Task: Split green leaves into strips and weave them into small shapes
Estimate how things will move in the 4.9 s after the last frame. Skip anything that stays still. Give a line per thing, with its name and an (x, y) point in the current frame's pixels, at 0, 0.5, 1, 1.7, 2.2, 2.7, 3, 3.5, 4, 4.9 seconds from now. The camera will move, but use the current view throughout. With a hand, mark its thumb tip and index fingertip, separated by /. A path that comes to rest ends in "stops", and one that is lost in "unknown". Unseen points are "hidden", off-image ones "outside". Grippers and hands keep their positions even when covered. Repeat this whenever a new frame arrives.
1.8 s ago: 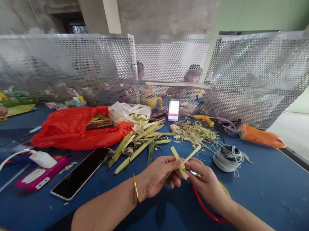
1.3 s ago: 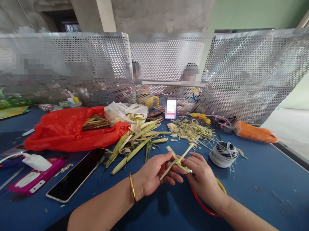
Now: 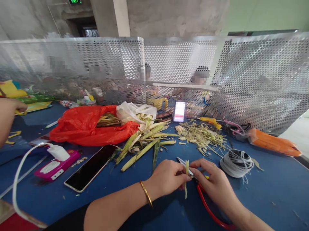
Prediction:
left hand: (190, 177)/(192, 185) (153, 132)/(154, 134) (145, 127)/(145, 127) (143, 131)/(146, 131) (148, 134)/(148, 138) (153, 132)/(152, 133) (152, 130)/(150, 134) (160, 129)/(159, 133) (174, 120)/(172, 116) (161, 111)/(160, 112)
right hand: (192, 168)/(190, 172) (205, 173)/(202, 171) (198, 179)/(195, 178) (198, 178)/(196, 179) (198, 178)/(195, 178) (199, 177)/(195, 178) (199, 177)/(195, 178) (198, 177)/(195, 179) stops

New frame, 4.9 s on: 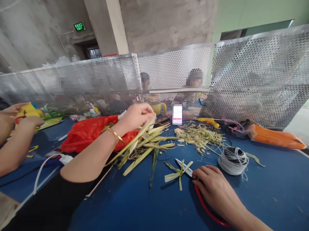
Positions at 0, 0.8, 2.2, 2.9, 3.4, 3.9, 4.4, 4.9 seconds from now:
long narrow green leaf: (127, 150) (150, 171) stops
pale tapered leaf strip: hidden (158, 140) (196, 174) (196, 174) (195, 175) (197, 174) (196, 167) (197, 166)
left hand: (154, 116)/(153, 118) (151, 145)/(155, 146) (198, 179)/(188, 175) (192, 179)/(189, 169) (190, 178)/(190, 169) (191, 178)/(189, 170) (187, 171)/(184, 165) (187, 171)/(185, 163)
right hand: (196, 176)/(194, 180) (196, 178)/(194, 180) (198, 175)/(203, 175) (201, 168)/(207, 174) (200, 169)/(202, 174) (204, 166)/(212, 176) (208, 167)/(213, 167) (207, 164)/(207, 162)

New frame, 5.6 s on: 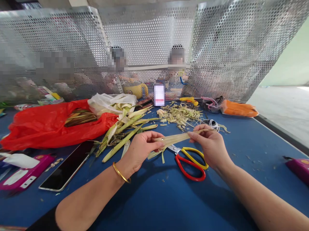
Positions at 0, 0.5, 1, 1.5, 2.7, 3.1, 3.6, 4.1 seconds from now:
pale tapered leaf strip: (178, 137) (179, 135) (167, 135) (174, 151) (171, 141) (177, 174) stops
left hand: (166, 144)/(164, 138) (165, 142)/(162, 136) (163, 140)/(161, 132) (171, 148)/(171, 134) (159, 130)/(160, 133) (176, 151)/(173, 152) (175, 149)/(173, 150) (176, 150)/(175, 153)
right hand: (189, 132)/(195, 132) (198, 125)/(203, 129) (218, 116)/(224, 112) (176, 146)/(179, 151) (179, 145)/(184, 155) (173, 150)/(174, 151) (172, 148)/(175, 152) (172, 149)/(176, 152)

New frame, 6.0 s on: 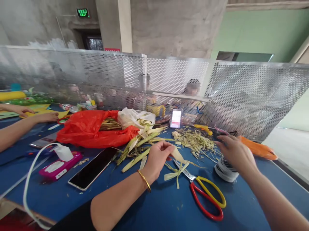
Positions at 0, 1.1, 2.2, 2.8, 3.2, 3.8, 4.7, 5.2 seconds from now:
red and yellow scissors: (196, 184) (196, 184) (196, 184) (196, 184) (196, 184) (196, 184) (204, 185) (207, 175)
pale tapered leaf strip: (179, 157) (189, 156) (188, 158) (188, 150) (188, 151) (179, 161) (170, 165) (166, 160)
left hand: (175, 146)/(173, 148) (181, 158)/(180, 162) (180, 151)/(178, 157) (172, 140)/(169, 146) (175, 144)/(177, 149) (174, 143)/(172, 145) (183, 156)/(180, 153) (178, 150)/(174, 148)
right hand: (212, 139)/(213, 139) (195, 161)/(193, 163) (199, 158)/(199, 162) (208, 157)/(204, 157) (202, 161)/(200, 166) (183, 174)/(188, 179) (210, 187)/(201, 177) (208, 184)/(197, 169)

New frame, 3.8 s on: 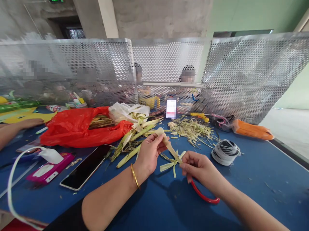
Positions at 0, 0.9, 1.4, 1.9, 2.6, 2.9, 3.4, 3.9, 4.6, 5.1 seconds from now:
red and yellow scissors: (195, 178) (201, 172) (202, 164) (199, 169) (203, 164) (202, 165) (196, 166) stops
pale tapered leaf strip: (173, 152) (164, 157) (160, 153) (162, 160) (167, 159) (174, 161) (180, 154) (178, 155) (177, 148) (178, 153)
left hand: (166, 134)/(165, 137) (177, 146)/(175, 144) (172, 141)/(168, 139) (179, 150)/(173, 148) (173, 145)/(173, 143) (174, 145)/(172, 143) (174, 144)/(177, 144) (175, 145)/(174, 151) (166, 139)/(166, 142) (171, 140)/(172, 132)
right hand: (178, 165)/(184, 169) (207, 174)/(198, 164) (203, 173)/(193, 157) (193, 175)/(186, 165) (201, 165)/(203, 161) (201, 165)/(202, 165) (180, 157)/(185, 165) (183, 160)/(186, 169) (186, 156)/(187, 162) (189, 156)/(190, 163)

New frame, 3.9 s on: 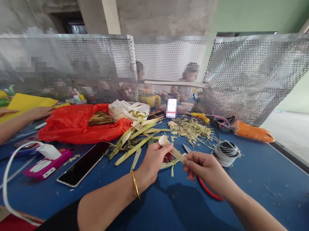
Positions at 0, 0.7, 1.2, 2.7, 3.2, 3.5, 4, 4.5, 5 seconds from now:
red and yellow scissors: (197, 168) (197, 168) (197, 168) (202, 164) (202, 166) (200, 167) (206, 159) (201, 169) (201, 166)
pale tapered leaf strip: (178, 155) (177, 148) (178, 153) (167, 147) (163, 140) (173, 147) (165, 151) (178, 158) (187, 157)
left hand: (174, 144)/(173, 151) (165, 138)/(165, 142) (171, 140)/(172, 131) (173, 145)/(172, 148) (169, 137)/(170, 143) (175, 146)/(175, 153) (174, 144)/(173, 149) (184, 158)/(180, 157) (179, 158)/(178, 159)
right hand: (182, 160)/(185, 169) (186, 156)/(187, 162) (189, 156)/(189, 163) (209, 170)/(202, 156) (197, 178)/(192, 157) (192, 173)/(188, 158) (201, 160)/(202, 153) (197, 159)/(198, 156) (196, 151)/(193, 150)

